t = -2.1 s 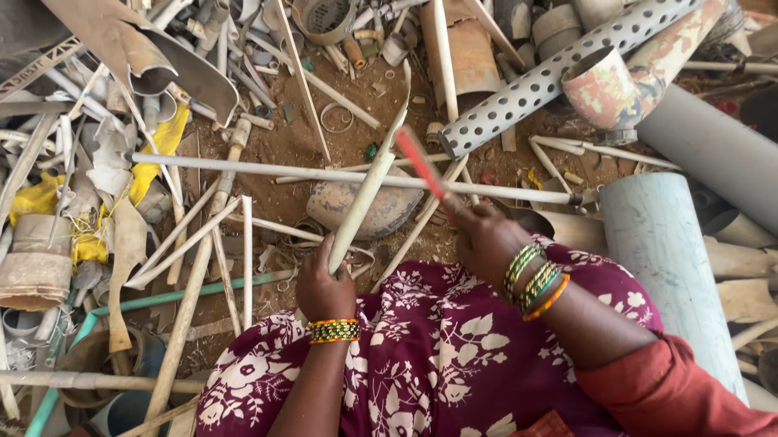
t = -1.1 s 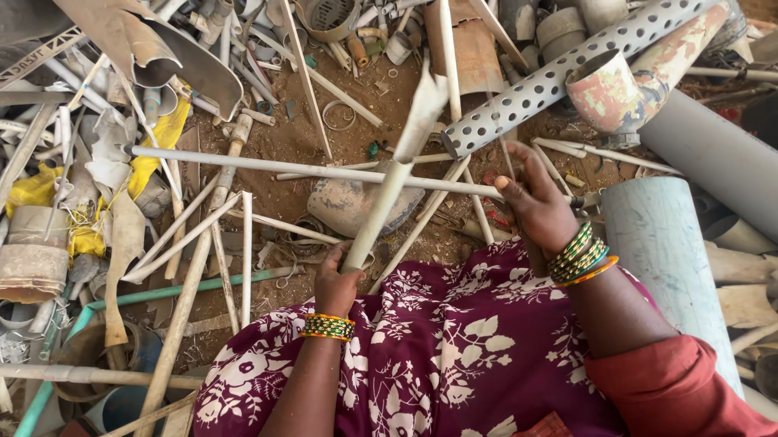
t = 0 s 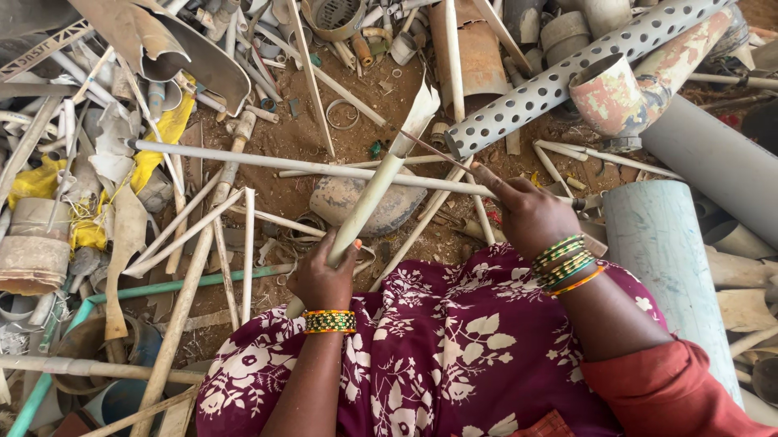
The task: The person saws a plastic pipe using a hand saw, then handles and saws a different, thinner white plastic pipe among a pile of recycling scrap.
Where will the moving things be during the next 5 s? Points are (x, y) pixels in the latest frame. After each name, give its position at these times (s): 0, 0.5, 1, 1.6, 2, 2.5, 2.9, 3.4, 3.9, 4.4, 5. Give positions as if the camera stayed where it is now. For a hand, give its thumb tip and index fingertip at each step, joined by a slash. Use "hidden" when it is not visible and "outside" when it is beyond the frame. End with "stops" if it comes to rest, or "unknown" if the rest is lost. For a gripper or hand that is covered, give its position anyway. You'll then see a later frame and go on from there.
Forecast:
off-white plastic pipe with a jagged end: (368, 202) (369, 204) (369, 200) (389, 211) (393, 214) (392, 204) (396, 212) (394, 208) (398, 204) stops
red-bladed hand saw: (456, 164) (458, 164) (466, 148) (422, 198) (425, 204) (395, 228) (415, 191) (420, 173) (408, 183) (412, 194) (363, 242)
left hand: (356, 246)/(336, 233) (355, 247)/(337, 235) (356, 243)/(342, 232) (390, 267)/(376, 238) (389, 264)/(375, 236) (390, 263)/(377, 236) (393, 277)/(386, 231) (383, 279)/(389, 232) (386, 283)/(390, 233) (397, 282)/(394, 241) (397, 274)/(388, 242)
right hand: (502, 197)/(476, 167) (501, 198)/(478, 163) (496, 193)/(483, 159) (462, 227)/(427, 197) (459, 237)/(428, 195) (451, 240)/(414, 230) (449, 221)/(422, 193) (450, 212)/(433, 182) (453, 214)/(423, 191) (450, 215)/(423, 196) (428, 254)/(398, 231)

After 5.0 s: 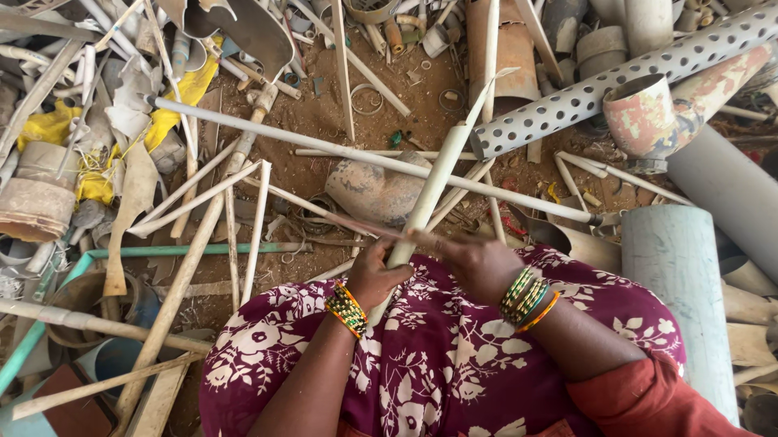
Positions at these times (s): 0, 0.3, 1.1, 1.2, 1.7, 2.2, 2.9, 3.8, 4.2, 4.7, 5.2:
off-white plastic pipe with a jagged end: (425, 204) (425, 214) (430, 213) (434, 214) (438, 214) (437, 211) (429, 204) (425, 203) (430, 213) (432, 214) (433, 222)
red-bladed hand saw: (387, 233) (449, 166) (465, 151) (480, 130) (467, 146) (468, 133) (389, 223) (424, 207) (462, 127) (455, 141) (466, 146)
left hand: (414, 269)/(407, 236) (419, 268)/(409, 232) (411, 266)/(403, 228) (412, 266)/(405, 228) (408, 267)/(407, 230) (413, 275)/(407, 236) (411, 271)/(407, 239) (406, 278)/(409, 233) (408, 283)/(409, 231) (411, 285)/(410, 229) (411, 289)/(412, 237)
right hand: (450, 253)/(425, 226) (478, 209)/(461, 176) (488, 198)/(470, 167) (501, 186)/(487, 152) (493, 195)/(483, 171) (485, 189)/(477, 157) (457, 229)/(430, 210) (463, 219)/(439, 196) (490, 188)/(470, 160) (479, 195)/(465, 168) (486, 194)/(478, 168)

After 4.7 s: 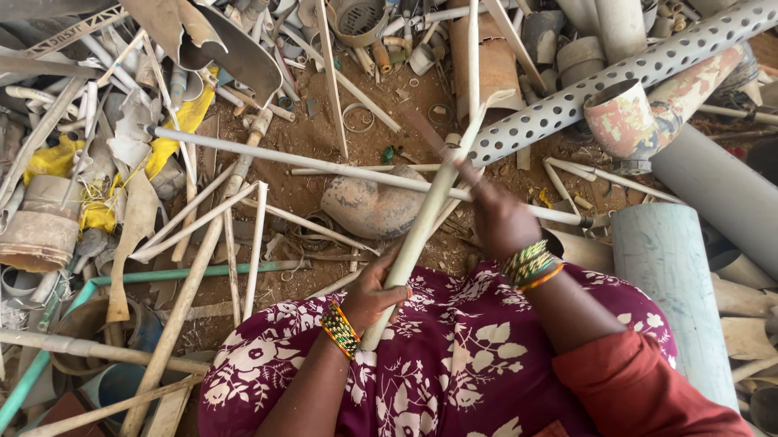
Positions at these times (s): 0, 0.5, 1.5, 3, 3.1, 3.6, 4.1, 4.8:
off-white plastic pipe with a jagged end: (424, 221) (426, 229) (410, 162) (421, 171) (430, 175) (432, 184) (421, 177) (414, 178)
red-bladed hand saw: (442, 148) (453, 153) (430, 67) (401, 118) (460, 64) (464, 74) (440, 79) (444, 70)
left hand: (408, 292)/(404, 237) (408, 296)/(406, 244) (404, 228)/(392, 181) (406, 233)/(409, 190) (412, 237)/(420, 195) (413, 240)/(424, 189) (398, 239)/(414, 189) (393, 240)/(404, 187)
right hand: (470, 200)/(454, 174) (475, 198)/(466, 174) (449, 139)/(439, 99) (442, 164)/(426, 137) (479, 133)/(469, 96) (485, 135)/(471, 105) (457, 129)/(451, 102) (464, 128)/(463, 96)

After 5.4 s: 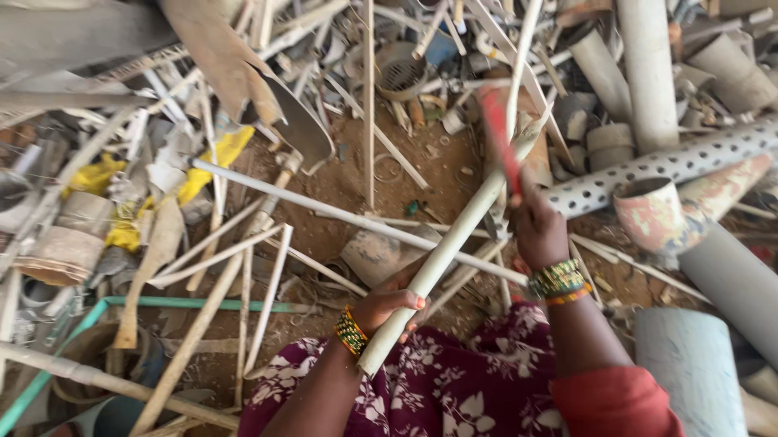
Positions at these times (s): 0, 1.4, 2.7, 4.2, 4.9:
off-white plastic pipe with a jagged end: (447, 246) (459, 240) (453, 240) (441, 278) (442, 269)
red-bladed hand saw: (503, 148) (515, 156) (482, 180) (464, 197) (522, 160)
left hand: (418, 303)/(436, 253) (438, 301)/(436, 254) (435, 288)/(430, 249) (454, 298)/(451, 245) (450, 282)/(441, 252)
right hand: (513, 203)/(517, 174) (526, 212)/(523, 186) (490, 223)/(494, 191) (490, 236)/(480, 218) (530, 216)/(529, 179)

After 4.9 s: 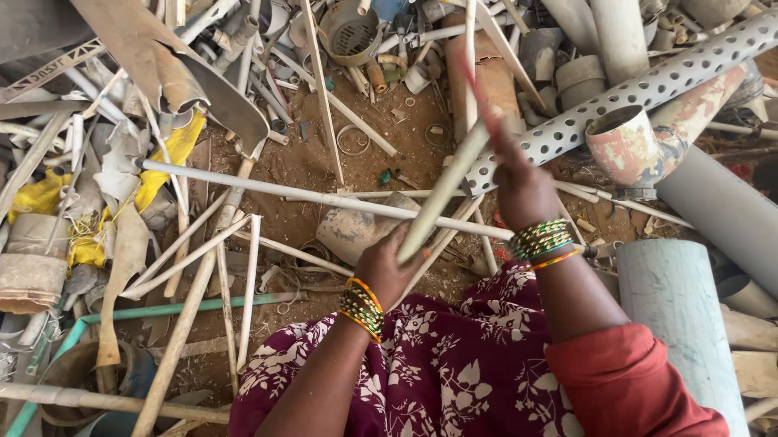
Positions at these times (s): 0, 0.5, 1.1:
off-white plastic pipe with a jagged end: (416, 237) (407, 234) (402, 219)
red-bladed hand saw: (484, 107) (494, 110) (429, 151)
left hand: (425, 249)/(412, 219) (418, 241)/(403, 215) (408, 233)/(394, 207)
right hand: (500, 166)/(493, 127) (499, 162)/(498, 126) (475, 181)/(462, 140)

